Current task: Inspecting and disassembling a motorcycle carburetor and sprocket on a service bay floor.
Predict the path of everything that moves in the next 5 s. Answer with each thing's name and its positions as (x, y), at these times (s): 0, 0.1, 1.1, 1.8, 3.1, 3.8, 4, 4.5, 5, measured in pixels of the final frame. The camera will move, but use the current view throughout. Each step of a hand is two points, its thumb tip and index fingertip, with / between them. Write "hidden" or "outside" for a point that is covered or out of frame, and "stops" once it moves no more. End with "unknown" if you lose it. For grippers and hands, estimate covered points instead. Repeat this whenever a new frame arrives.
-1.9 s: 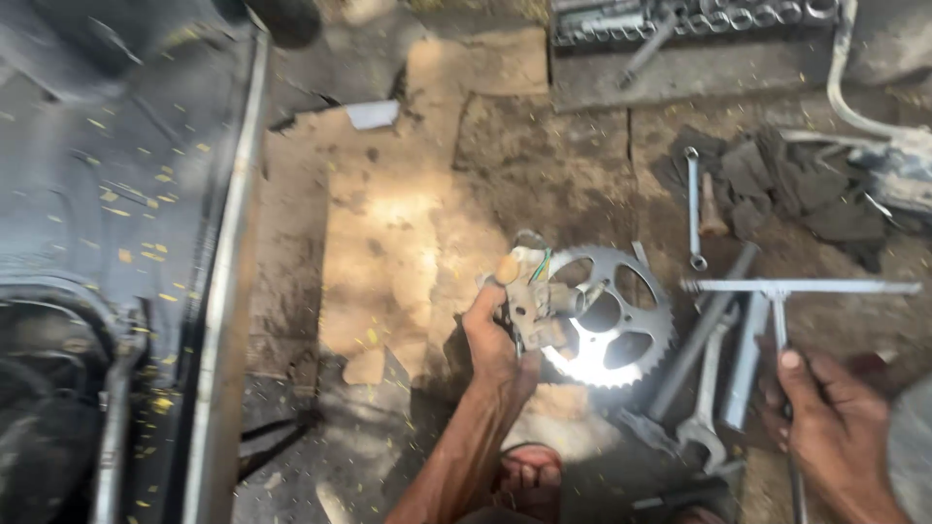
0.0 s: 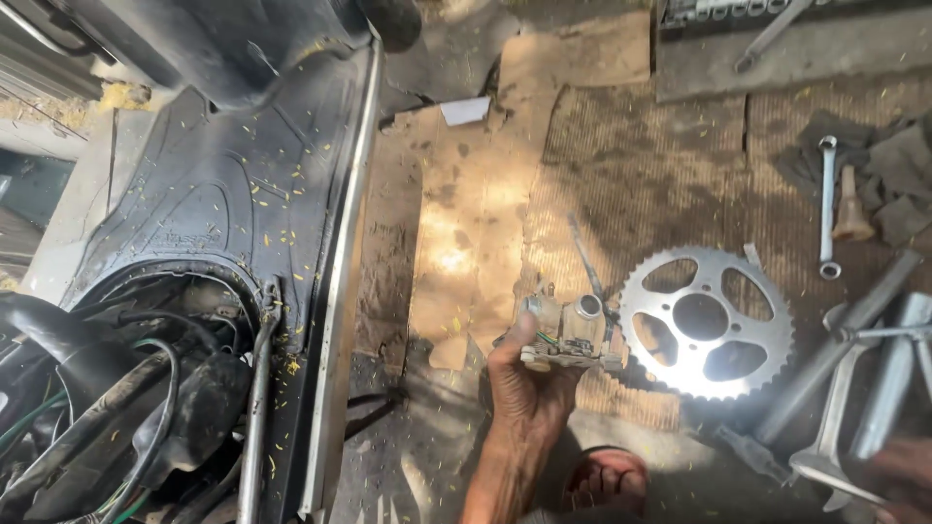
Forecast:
metal carburetor with bracket: (568, 332) (564, 330) (570, 316) (581, 311) (545, 318) (569, 325) (554, 329) (558, 332) (580, 338)
T-handle socket wrench: (925, 371) (925, 371) (925, 371) (925, 371) (925, 371) (925, 371) outside outside (650, 414)
short steel screwdriver bit: (842, 485) (802, 458) (604, 399) (615, 403) (598, 384) (605, 386) (588, 384) (602, 372) (617, 380)
left hand: (506, 318)/(540, 302) (522, 317)/(545, 302) (557, 331)/(593, 301) (569, 329)/(609, 298) (569, 342)/(571, 315) (582, 343)/(582, 331) (569, 341)/(569, 323) (569, 338)/(579, 329) (592, 352)/(600, 342)
right hand: (874, 472)/(861, 448) (835, 482)/(824, 457) (615, 415)/(619, 435) (628, 410)/(621, 447) (747, 351)/(741, 336) (879, 386)/(884, 378) (902, 448)/(922, 439) outside (670, 440)/(687, 386)

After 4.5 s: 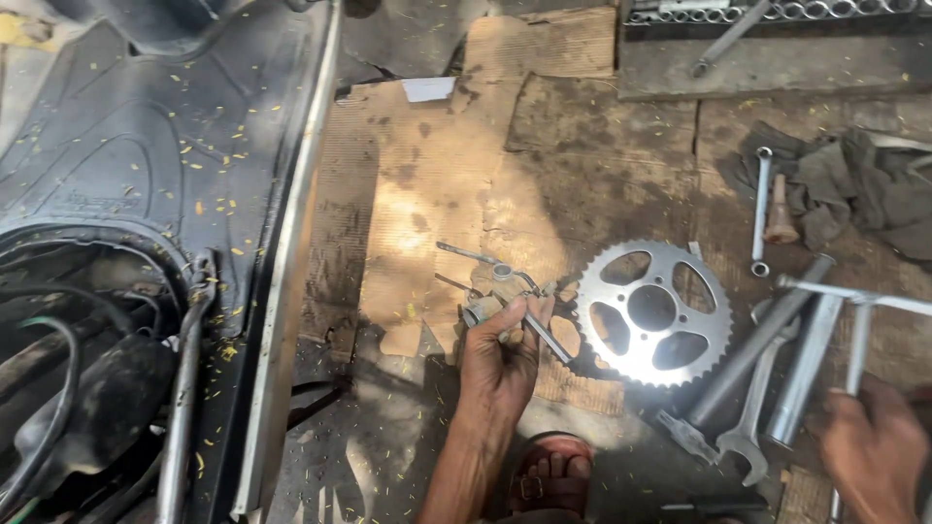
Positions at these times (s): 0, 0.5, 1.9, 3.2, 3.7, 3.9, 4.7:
metal carburetor with bracket: (505, 298) (529, 305) (593, 354) (609, 386) (620, 376) (620, 377) (631, 386)
T-handle socket wrench: (853, 378) (614, 385) outside outside outside (721, 517) outside
short steel screwdriver bit: (548, 338) (563, 345) outside (661, 342) (651, 323) (650, 323) (688, 345)
left hand: (518, 304)/(525, 296) (541, 318)/(547, 309) (628, 335)/(607, 346) (636, 361)/(658, 335) (650, 350)/(659, 327) (645, 349)/(657, 331) (674, 362)/(691, 350)
right hand: (820, 396)/(825, 393) (614, 402)/(632, 349) outside (689, 365)/(689, 351) (711, 432)/(717, 414) (707, 500)/(709, 491) outside

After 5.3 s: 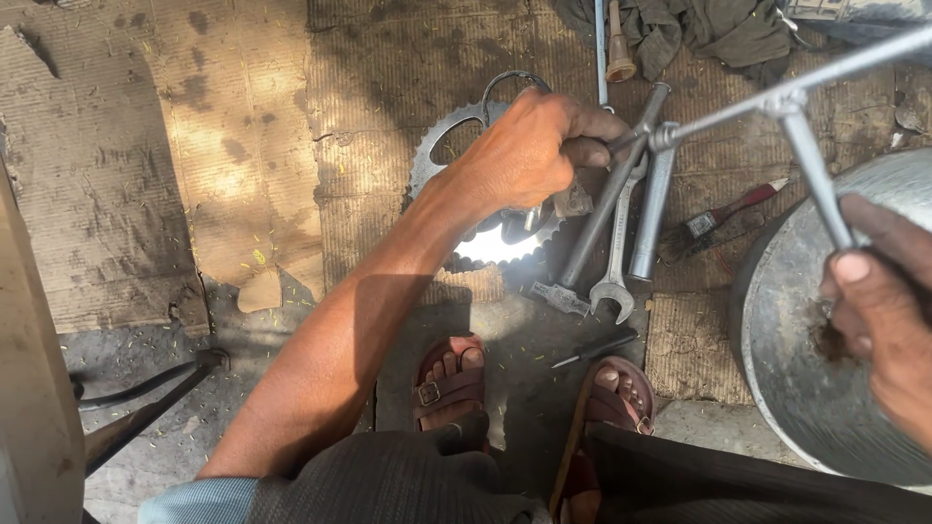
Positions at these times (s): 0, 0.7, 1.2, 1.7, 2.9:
T-handle socket wrench: (827, 204) (873, 202) (849, 211) (843, 220) (837, 192)
left hand: (596, 160)/(623, 154) (605, 161)/(630, 151) (612, 170)/(633, 158) (606, 177)/(630, 168) (600, 168)/(620, 159)
right hand: (845, 271)/(839, 210) (855, 250)/(845, 246) (860, 252)/(862, 222) (858, 232)/(863, 209) (844, 240)/(860, 208)

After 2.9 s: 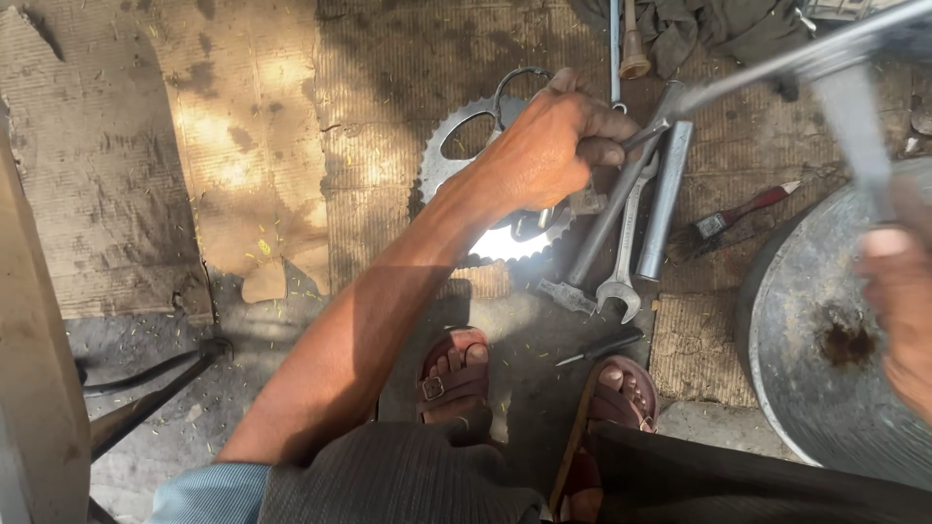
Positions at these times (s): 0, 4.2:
metal carburetor with bracket: (562, 198) (571, 228)
left hand: (617, 159)/(638, 150) (602, 272)/(573, 178)

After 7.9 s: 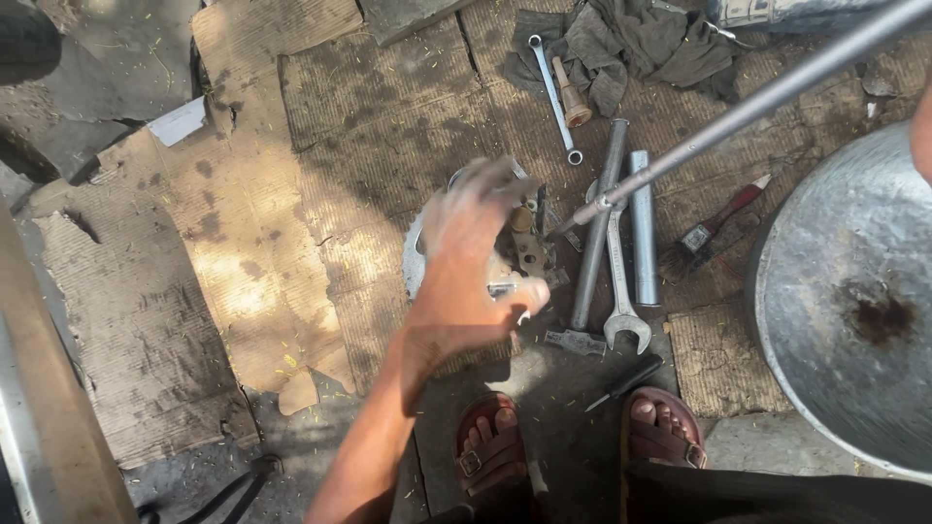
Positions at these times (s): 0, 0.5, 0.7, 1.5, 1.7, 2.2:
metal carburetor with bracket: (521, 250) (504, 258) (498, 258) (491, 244) (482, 235) (474, 228)
T-handle socket wrench: hidden hidden hidden (632, 305) (622, 298) (619, 286)
short steel screwdriver bit: hidden (543, 215) (530, 213) (470, 192) (444, 191) (463, 185)
left hand: (542, 294)/(505, 163) (533, 232)/(544, 215) (526, 231)/(537, 211) (486, 214)/(501, 203) (458, 213)/(468, 200) (464, 205)/(475, 192)

